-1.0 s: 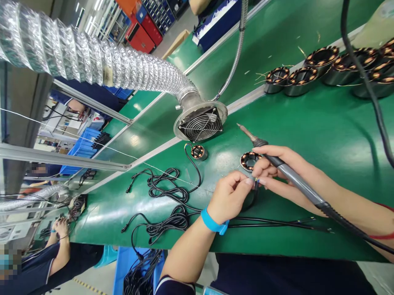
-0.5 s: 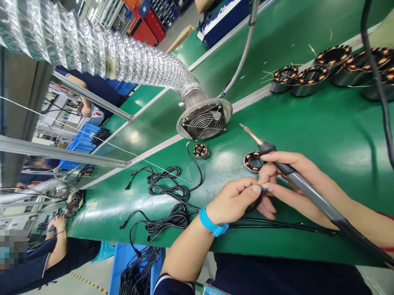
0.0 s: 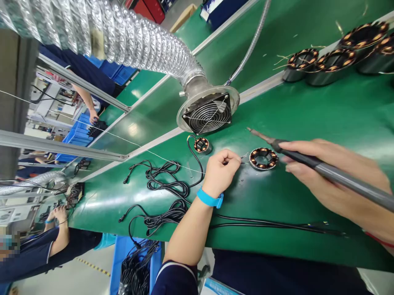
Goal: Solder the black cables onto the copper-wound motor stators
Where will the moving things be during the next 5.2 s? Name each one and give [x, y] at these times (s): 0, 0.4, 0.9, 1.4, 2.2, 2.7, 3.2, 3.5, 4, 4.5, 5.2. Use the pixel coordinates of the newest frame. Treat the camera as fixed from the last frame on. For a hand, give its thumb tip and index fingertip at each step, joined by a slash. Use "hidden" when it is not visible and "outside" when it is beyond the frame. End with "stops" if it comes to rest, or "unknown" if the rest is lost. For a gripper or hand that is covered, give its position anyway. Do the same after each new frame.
soldering iron: [311, 162] [308, 173] [303, 174] [296, 171] [286, 166] [278, 161] [267, 164] [263, 159] [309, 191] [306, 191] [291, 176]
copper-wound motor stator: [263, 159] [263, 159] [263, 159] [263, 159] [258, 161] [257, 162] [257, 162] [254, 162] [260, 160] stops
thin silver solder wire: [154, 154] [158, 155] [160, 156] [162, 156] [158, 156] [160, 151] [159, 155] [161, 156] [167, 158] [171, 160] [170, 159]
right hand: [283, 162]/[275, 148] [293, 172]/[290, 170] [289, 176]/[288, 170] unknown

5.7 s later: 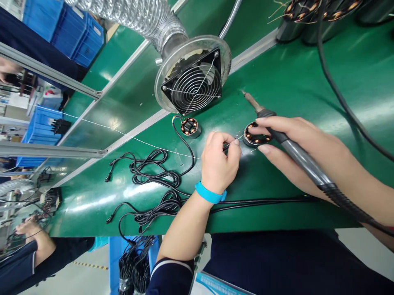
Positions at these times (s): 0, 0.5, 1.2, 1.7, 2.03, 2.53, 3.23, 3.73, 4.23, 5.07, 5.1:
soldering iron: [289, 147] [277, 145] [280, 151] [313, 146] [326, 173] [321, 174] [317, 162] [299, 146] [285, 136] [323, 166] [323, 166]
thin silver solder wire: [151, 145] [146, 136] [151, 130] [152, 136] [157, 138] [158, 138] [158, 139] [151, 137] [141, 139] [149, 143] [149, 143]
left hand: [233, 140]/[232, 146] [239, 139]/[243, 145] [233, 142]/[236, 148] [237, 144]/[240, 148] [237, 142]/[241, 147] [240, 142]/[242, 147] [241, 140]/[243, 146] [241, 140]/[243, 145] [240, 135]/[236, 145] [247, 134]/[241, 148] [246, 135]/[241, 147]
right hand: [262, 145]/[251, 125] [254, 140]/[242, 121] [260, 145]/[244, 131] [280, 142]/[273, 125] [302, 179]/[304, 175] [301, 178]/[298, 169] [291, 162]/[284, 152] [269, 143]/[253, 124] [258, 136]/[247, 117] [309, 175]/[307, 165] [309, 175]/[307, 165]

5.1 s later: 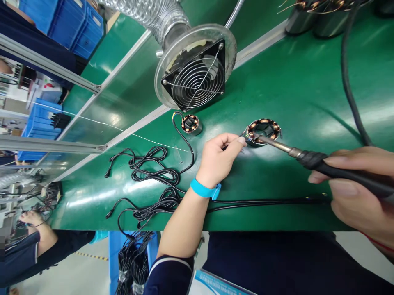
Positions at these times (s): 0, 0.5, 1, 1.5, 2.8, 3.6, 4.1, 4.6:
soldering iron: [329, 168] [331, 166] [337, 125] [288, 137] [276, 143] [317, 141] [296, 156] [287, 158]
copper-wound motor stator: [263, 133] [263, 133] [263, 133] [260, 132] [264, 143] [198, 141] [193, 141] [167, 129]
copper-wound motor stator: [191, 124] [191, 124] [191, 124] [191, 124] [191, 124] [191, 124] [191, 124] [158, 119]
bundled black power cable: [156, 176] [156, 176] [156, 176] [155, 176] [156, 178] [145, 175] [147, 175] [155, 175]
bundled black power cable: [148, 158] [148, 158] [148, 158] [148, 158] [148, 158] [148, 158] [148, 158] [135, 164]
thin silver solder wire: [148, 140] [149, 141] [149, 140] [146, 140] [144, 139] [123, 134] [120, 139] [105, 141]
left hand: [249, 133]/[243, 146] [245, 136]/[244, 145] [245, 136]/[245, 146] [247, 135]/[244, 146] [255, 129]/[243, 143] [178, 131]/[181, 136] [190, 136]/[190, 122] [166, 128]/[166, 122]
right hand: [314, 177]/[311, 167] [317, 174]/[312, 167] [302, 135]/[283, 111] [261, 137]/[251, 116] [252, 146]/[242, 125] [280, 139]/[266, 129] [260, 156]/[252, 158] [261, 154]/[253, 157]

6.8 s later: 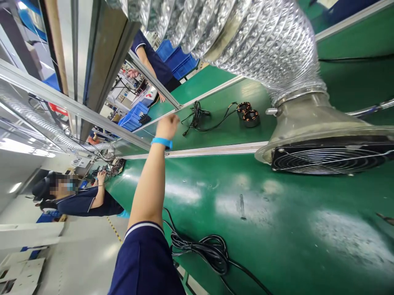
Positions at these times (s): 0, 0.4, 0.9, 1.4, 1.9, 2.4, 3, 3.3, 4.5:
bundled black power cable: [200, 247] [200, 247] [200, 247] [201, 241] [197, 217] [193, 214] stops
bundled black power cable: [202, 254] [202, 254] [202, 254] [203, 246] [199, 223] [191, 219] stops
thin silver solder wire: [148, 133] [172, 158] [196, 179] [157, 233] [157, 183] [190, 181] [202, 182] [202, 184] [208, 198]
left hand: [177, 119]/[181, 123] [295, 258]/[280, 253] [285, 261]/[272, 264] [184, 254]/[201, 233] [188, 222]/[197, 213] [280, 250]/[278, 253] [336, 268]/[330, 277] [336, 268]/[327, 272] outside/[339, 292]

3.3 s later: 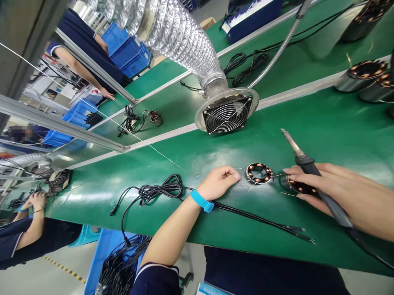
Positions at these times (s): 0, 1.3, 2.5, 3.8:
soldering iron: [317, 182] [278, 175] [309, 170] [324, 175]
copper-wound motor stator: [259, 174] [260, 173] [270, 166] [270, 166]
copper-wound motor stator: [302, 183] [353, 134] stops
thin silver solder wire: [161, 154] [164, 156] [169, 161] [175, 157]
left hand: [241, 176]/[238, 180] [250, 174]/[240, 183] [267, 219]/[265, 220] [281, 179]/[271, 200]
right hand: [299, 188]/[284, 180] [258, 178]/[254, 165] [285, 168]/[277, 152] [289, 177]/[289, 158]

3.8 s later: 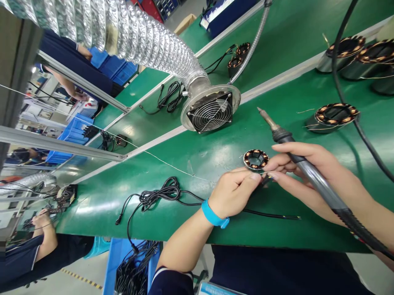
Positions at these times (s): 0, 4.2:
left hand: [265, 171]/[260, 193] [237, 158]/[235, 163]

